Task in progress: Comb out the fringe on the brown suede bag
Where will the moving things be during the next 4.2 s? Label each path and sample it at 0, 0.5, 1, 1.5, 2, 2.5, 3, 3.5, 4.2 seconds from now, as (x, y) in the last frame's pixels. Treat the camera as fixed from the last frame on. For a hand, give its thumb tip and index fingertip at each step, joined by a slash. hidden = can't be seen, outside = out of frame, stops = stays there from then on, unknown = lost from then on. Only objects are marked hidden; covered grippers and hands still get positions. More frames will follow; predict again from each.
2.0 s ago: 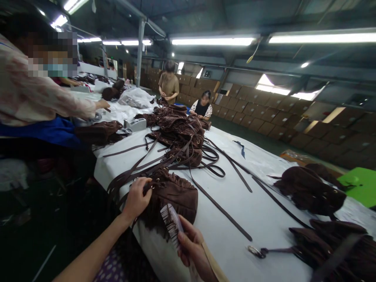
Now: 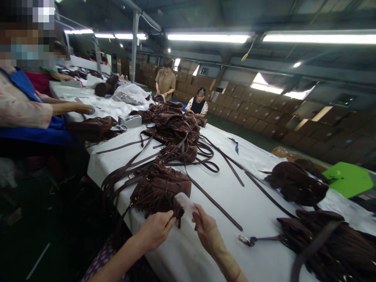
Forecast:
brown suede fringed bag: (161, 193) (163, 201) (158, 198) (158, 198) (156, 197) (158, 198) (159, 199) (163, 205) (157, 202)
pale pink plastic comb: (188, 207) (180, 213) (170, 264) (170, 220) (185, 245) (158, 196) (160, 204) (163, 216) (217, 224)
left hand: (175, 218)/(173, 224) (170, 203)/(172, 187) (171, 189)/(165, 202) (166, 183)/(163, 196) (171, 200)/(167, 209) (144, 181)/(137, 172) (142, 184)/(140, 177) (155, 188)/(157, 192) (145, 182)/(148, 181)
right hand: (190, 213)/(188, 209) (181, 211)/(174, 203) (181, 261)/(173, 246) (181, 225)/(174, 218) (190, 248)/(183, 242) (169, 198)/(162, 195) unknown

